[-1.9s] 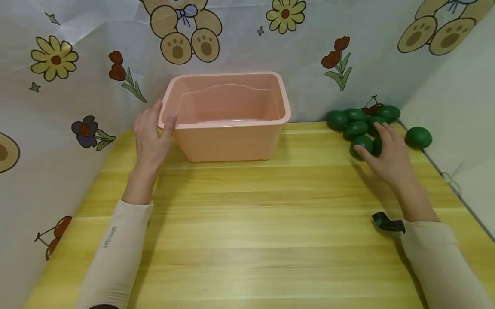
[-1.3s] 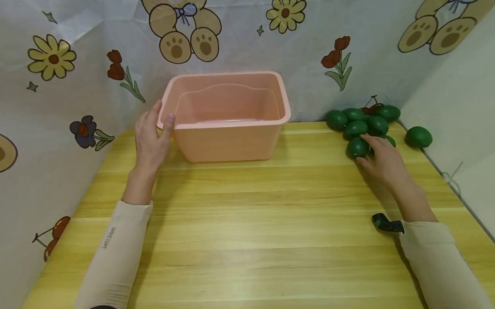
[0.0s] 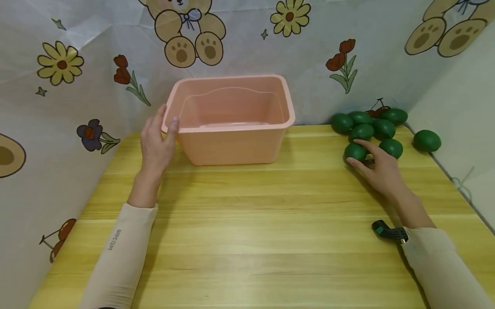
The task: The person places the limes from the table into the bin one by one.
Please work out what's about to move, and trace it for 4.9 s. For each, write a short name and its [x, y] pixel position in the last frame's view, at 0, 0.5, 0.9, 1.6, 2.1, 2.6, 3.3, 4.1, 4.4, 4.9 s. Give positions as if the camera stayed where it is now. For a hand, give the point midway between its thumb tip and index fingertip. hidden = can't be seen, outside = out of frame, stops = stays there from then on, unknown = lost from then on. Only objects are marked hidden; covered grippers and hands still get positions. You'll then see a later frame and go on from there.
green lime: [355, 154] [356, 153] [349, 138] [333, 117] [310, 101] [282, 105] hidden hidden hidden hidden
right hand: [356, 151] [358, 148] [353, 133] [336, 112] [314, 97] [284, 101] [277, 111] [313, 104] [337, 108] [378, 115]

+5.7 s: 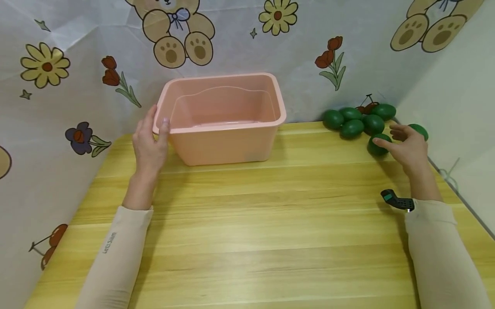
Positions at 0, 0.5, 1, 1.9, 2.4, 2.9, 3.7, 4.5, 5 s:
green lime: [379, 145] [380, 144] [376, 143] [378, 121] [365, 110] [332, 96] [277, 102] [266, 116] hidden
right hand: [389, 130] [384, 141] [380, 143] [385, 120] [372, 108] [336, 95] [277, 101] [270, 107] [282, 103]

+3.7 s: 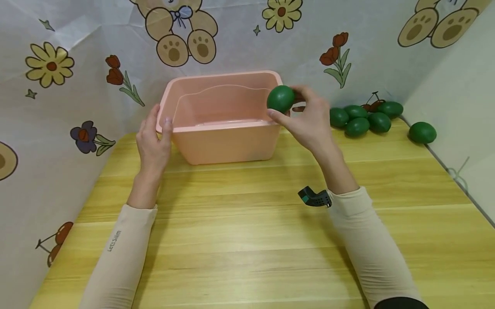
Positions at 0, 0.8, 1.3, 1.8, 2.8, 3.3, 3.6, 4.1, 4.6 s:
green lime: [281, 100] [269, 115] hidden hidden hidden hidden hidden hidden hidden
green lime: [357, 127] [357, 127] [357, 127] [357, 127] [357, 125] [358, 127] [358, 127] [359, 118] [337, 96]
right hand: [281, 99] [274, 105] [286, 101] [321, 102] [359, 116] [360, 123] [361, 124] [362, 114] [339, 92]

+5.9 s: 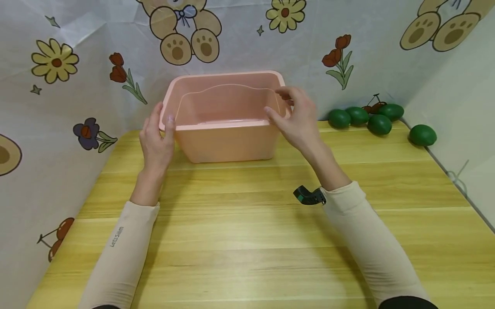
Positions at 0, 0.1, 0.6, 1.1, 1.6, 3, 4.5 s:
green lime: [254, 109] [250, 111] [233, 121] stops
green lime: [422, 135] [422, 135] [422, 135] [422, 135] hidden [414, 131] [410, 97]
right hand: [274, 99] [281, 97] [319, 101] [372, 98] [420, 110] [422, 127] [413, 90]

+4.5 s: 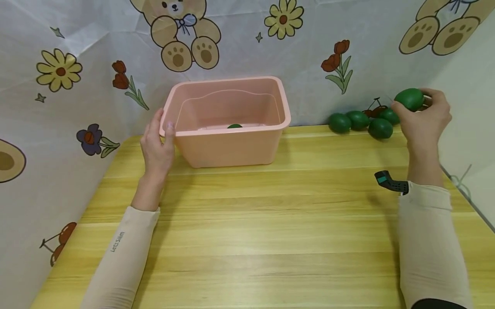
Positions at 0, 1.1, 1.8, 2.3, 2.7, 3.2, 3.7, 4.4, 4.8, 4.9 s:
green lime: [409, 100] [319, 86] [272, 106] hidden hidden hidden hidden hidden hidden hidden
right hand: [413, 94] [319, 81] [273, 100] [287, 96] [311, 95] [339, 95] [380, 100] [382, 121] stops

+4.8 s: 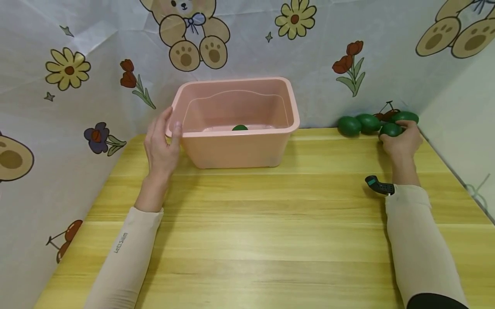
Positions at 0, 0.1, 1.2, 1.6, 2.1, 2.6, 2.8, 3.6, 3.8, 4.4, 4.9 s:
green lime: [391, 130] [391, 130] [383, 105] [363, 101] [325, 101] [295, 103] [285, 108] [256, 123] stops
left hand: [177, 115] [180, 115] [197, 130] [197, 135] [198, 131] [197, 133] [195, 133] stops
right hand: [397, 126] [396, 126] [391, 97] [368, 92] [329, 94] [295, 98] [287, 102] [302, 96] [317, 95] [368, 95] [382, 111]

